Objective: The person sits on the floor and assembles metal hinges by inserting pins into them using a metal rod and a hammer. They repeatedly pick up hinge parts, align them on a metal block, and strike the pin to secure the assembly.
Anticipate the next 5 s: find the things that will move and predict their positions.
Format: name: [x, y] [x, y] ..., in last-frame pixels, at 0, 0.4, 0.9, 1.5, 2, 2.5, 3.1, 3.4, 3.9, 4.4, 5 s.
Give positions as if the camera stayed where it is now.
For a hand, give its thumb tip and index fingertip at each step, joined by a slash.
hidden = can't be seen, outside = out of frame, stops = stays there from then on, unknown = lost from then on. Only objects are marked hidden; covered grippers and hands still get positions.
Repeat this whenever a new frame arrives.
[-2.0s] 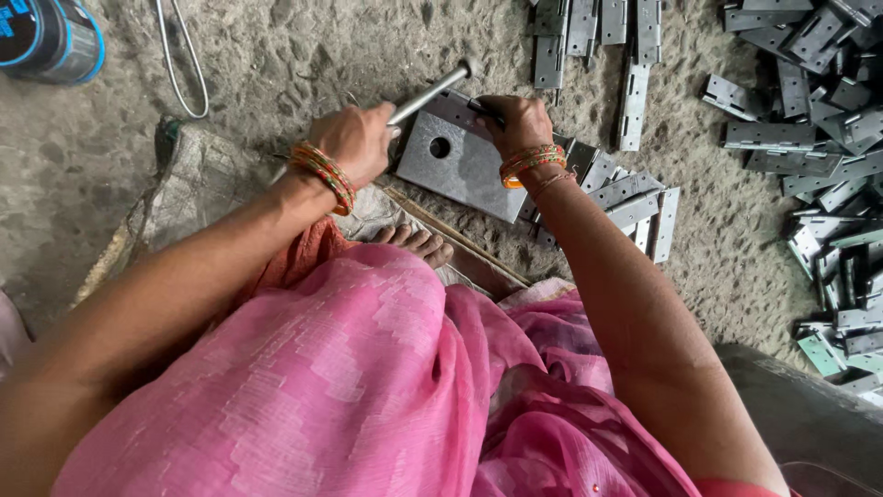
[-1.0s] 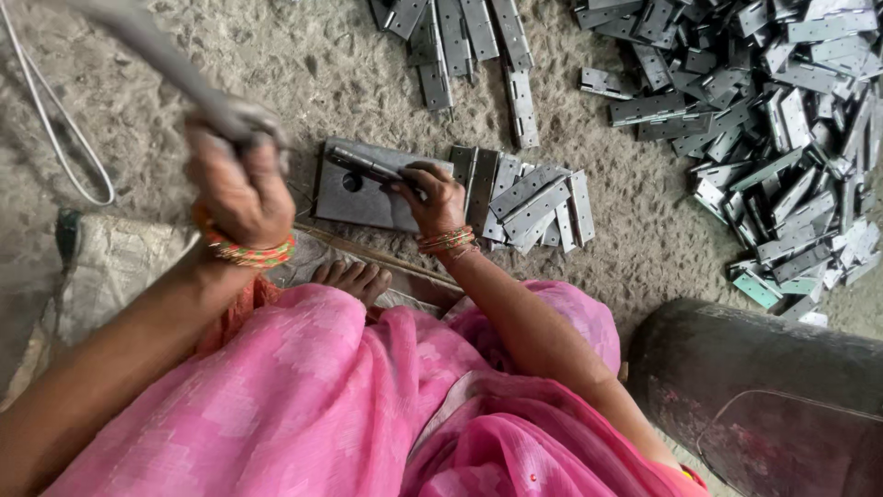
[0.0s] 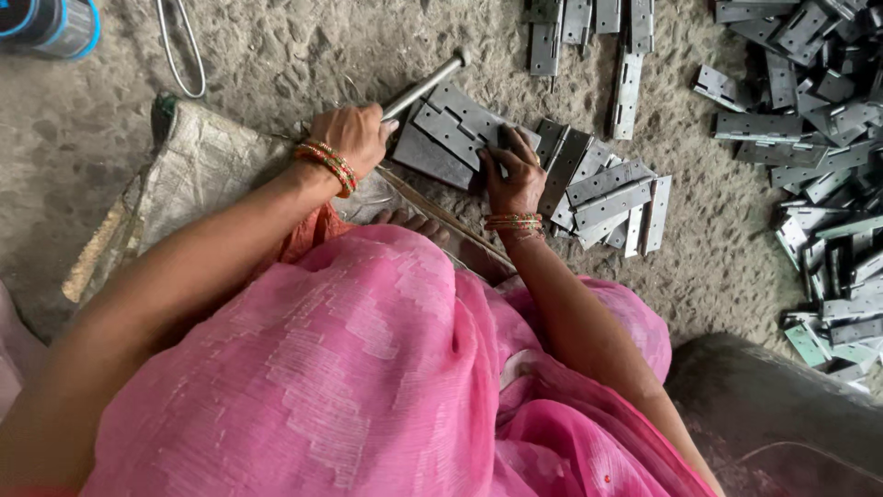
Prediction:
long steel bolt used as a hammer: [407, 97] [426, 90] [400, 89] [414, 134] [400, 135] [402, 141] outside [591, 88] outside [497, 44] [456, 77]
steel butt hinge: [462, 127] [460, 126] [460, 129] [480, 133] [483, 126] [516, 127] [514, 116] [510, 113] [496, 119] [493, 118] [505, 126]
left hand: [392, 118]/[372, 120] [411, 127]/[396, 113] [378, 123]/[353, 138] [376, 164]/[355, 161] [364, 169]/[347, 163] [371, 168]/[352, 164] outside [493, 120]/[480, 106] outside [436, 85]/[430, 80] [412, 104]/[400, 105]
right hand: [484, 152]/[492, 145] [480, 154]/[487, 148] [471, 156]/[495, 135] [478, 165]/[514, 147] [482, 156]/[515, 138] [515, 127]/[521, 108] [503, 117]/[509, 101] [502, 115]/[505, 107] [489, 122]/[495, 98] [488, 123]/[493, 100] [515, 123]/[520, 106]

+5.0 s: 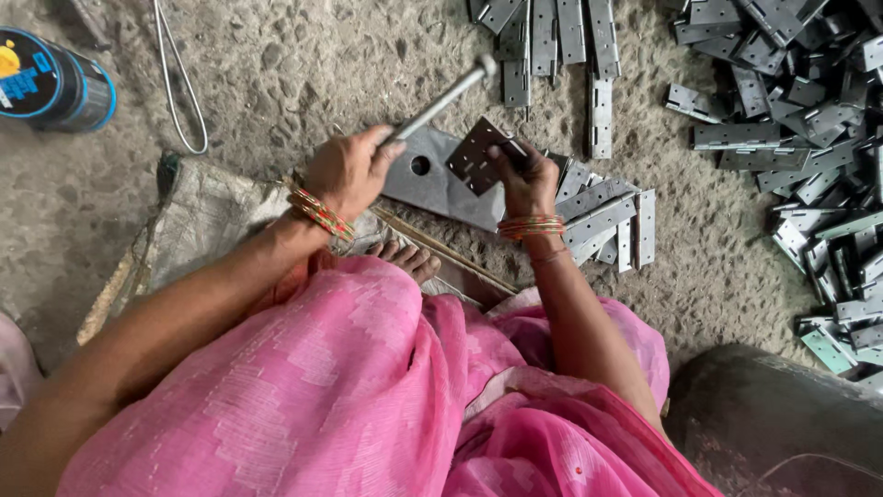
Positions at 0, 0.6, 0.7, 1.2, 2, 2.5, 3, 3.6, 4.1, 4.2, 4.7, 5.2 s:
long steel bolt used as a hammer: [425, 115] [364, 52] [353, 55] [310, 66] [310, 66] [310, 66] [310, 66] [310, 66] [310, 66] [310, 66] [310, 66] [308, 56]
steel butt hinge: [484, 155] [600, 181] [597, 187] [613, 150] stops
steel butt hinge: hidden hidden hidden hidden [436, 56] [421, 136] [500, 161] [473, 175] [441, 92] [431, 135] [497, 159] [497, 99]
left hand: [394, 142]/[384, 144] [348, 61]/[335, 54] [441, 39]/[427, 36] [462, 39]/[446, 36] [437, 47]/[432, 62] [412, 156]/[401, 136] [479, 202]/[472, 180] [476, 186]/[462, 180] [427, 142]/[418, 104] [427, 172]/[417, 150] [459, 176]/[443, 168] [284, 82]/[279, 64]
right hand: [496, 151]/[500, 135] [630, 157]/[624, 156] [621, 165]/[625, 155] [656, 152]/[653, 143] [504, 175]/[493, 167] [487, 188]/[477, 179] [498, 166]/[480, 167] [493, 160]/[468, 177] [491, 165]/[473, 162] [476, 170]/[465, 166] [505, 134]/[486, 139] [490, 126]/[509, 90]

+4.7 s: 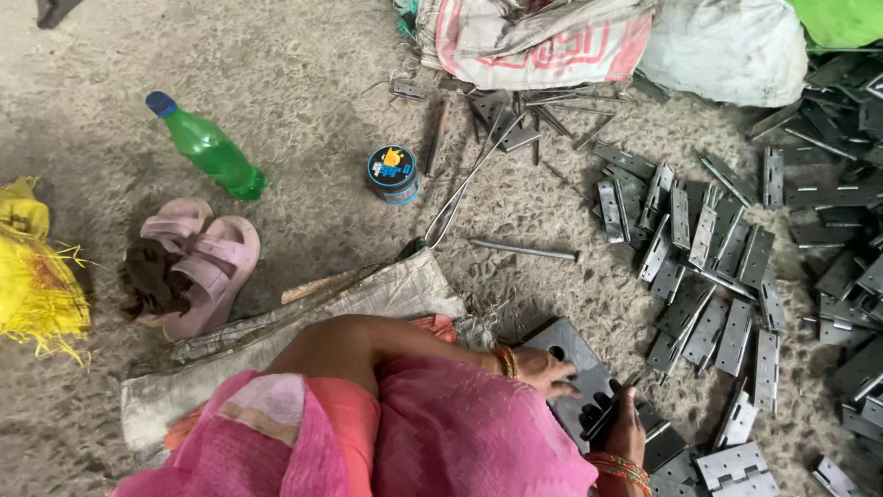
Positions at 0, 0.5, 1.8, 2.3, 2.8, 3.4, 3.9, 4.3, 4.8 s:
long steel bolt used as a hammer: [524, 250] [525, 251] [612, 249] [557, 315] [646, 267] [590, 242] [566, 323] [559, 338] [609, 272]
steel butt hinge: [611, 409] [631, 357] [595, 340] [590, 345] [594, 352] [573, 354] [579, 370] [583, 374] [594, 343]
left hand: [569, 397]/[558, 381] [492, 252]/[497, 241] [598, 264]/[581, 266] [530, 326]/[527, 325] [594, 299]/[599, 276] [571, 273]/[576, 259] [550, 332]/[531, 330] [552, 347]/[546, 336] [577, 300]/[557, 293]
right hand: [631, 393]/[610, 385] [620, 378]/[652, 363] [599, 359]/[612, 344] [598, 369]/[606, 355] [597, 370]/[605, 356] [580, 383]/[594, 377] [580, 399]/[588, 400] [580, 395]/[590, 399] [589, 377]/[606, 369]

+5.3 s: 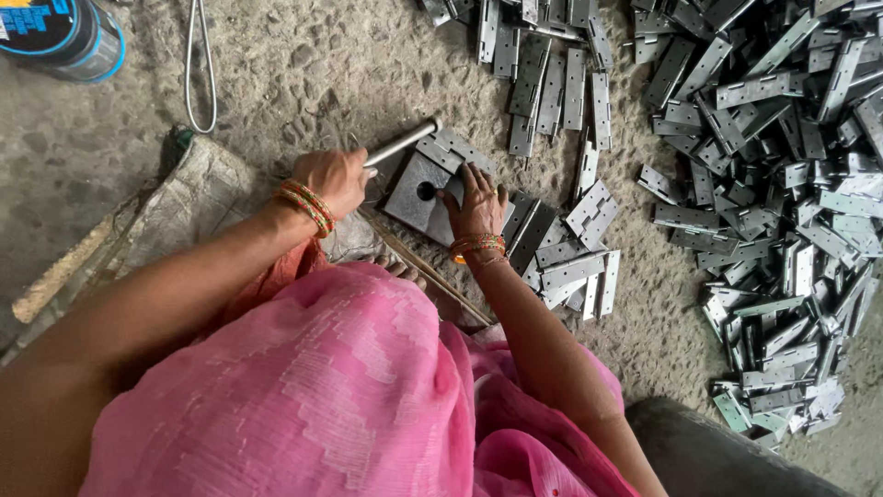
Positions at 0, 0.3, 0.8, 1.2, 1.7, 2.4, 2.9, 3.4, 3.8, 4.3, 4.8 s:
long steel bolt used as a hammer: [389, 149] [372, 142] [359, 137] [452, 82] hidden hidden hidden [370, 158] stops
steel butt hinge: [457, 156] [454, 152] [571, 183] [598, 215] stops
steel butt hinge: [586, 166] [586, 166] [586, 166] [586, 166] [589, 168] [496, 165] [507, 41] [431, 160] [428, 205] [438, 204] [447, 205]
left hand: [368, 171]/[354, 173] [353, 164]/[335, 161] [330, 159]/[318, 152] [427, 114]/[441, 104] [567, 180]/[582, 181] [462, 183]/[461, 158] [467, 84]/[466, 58] [394, 194]/[390, 176] [387, 221]/[373, 202] [407, 202]/[398, 190] [418, 205]/[409, 192]
right hand: [441, 191]/[464, 161] [458, 174]/[460, 159] [582, 204]/[583, 203] [603, 238]/[617, 231] [558, 232]/[580, 216] [534, 221]/[558, 204] [518, 211]/[531, 193] [431, 232]/[432, 214] [421, 198]/[419, 210] [423, 199]/[426, 188] [434, 213]/[436, 199]

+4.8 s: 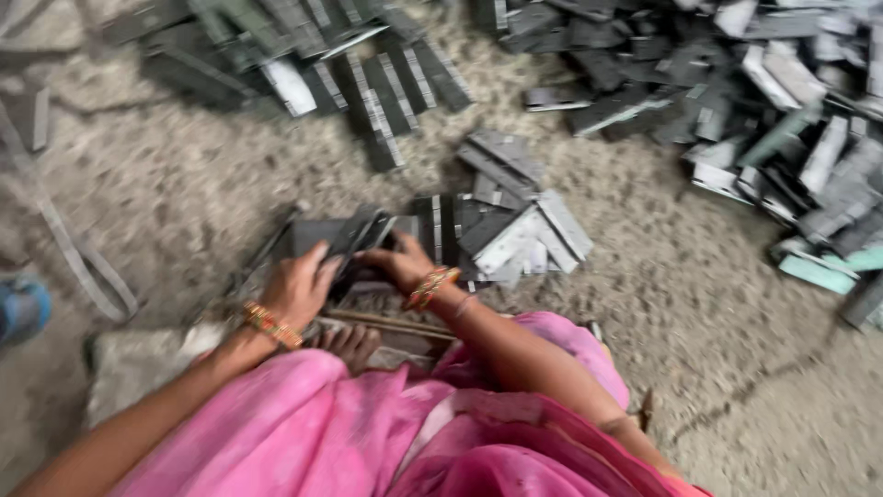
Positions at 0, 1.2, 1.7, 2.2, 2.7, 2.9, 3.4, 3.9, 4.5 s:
long steel bolt used as a hammer: [265, 251] [273, 241] [258, 213] [202, 211] outside [129, 247] [114, 135] [313, 227] [215, 229]
steel butt hinge: [353, 248] [368, 222] [357, 224] [354, 222] [352, 218] [354, 218] [354, 224] [359, 223] [397, 210]
left hand: [338, 260]/[328, 253] [249, 273]/[239, 259] [259, 242]/[247, 234] [232, 269]/[230, 229] outside [212, 289]/[206, 248] [157, 220]/[141, 175] [291, 268]/[290, 249] [298, 225]/[298, 220]
right hand: [364, 255]/[365, 239] [363, 228]/[357, 208] [354, 232]/[341, 206] [356, 234]/[342, 206] [352, 229]/[343, 203] [357, 232]/[347, 208] [359, 231]/[351, 209] [364, 225]/[365, 214] [406, 195]/[405, 197]

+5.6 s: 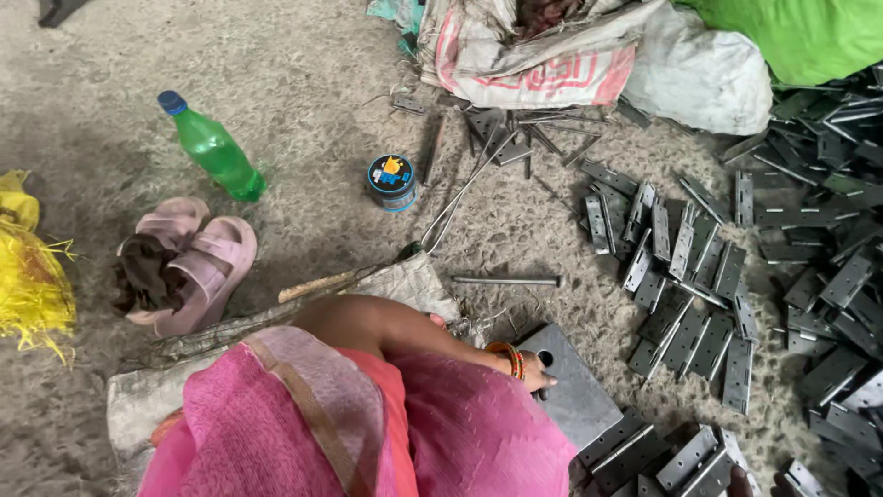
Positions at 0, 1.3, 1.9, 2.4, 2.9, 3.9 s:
right hand: [716, 422]/[742, 425] outside outside outside outside outside

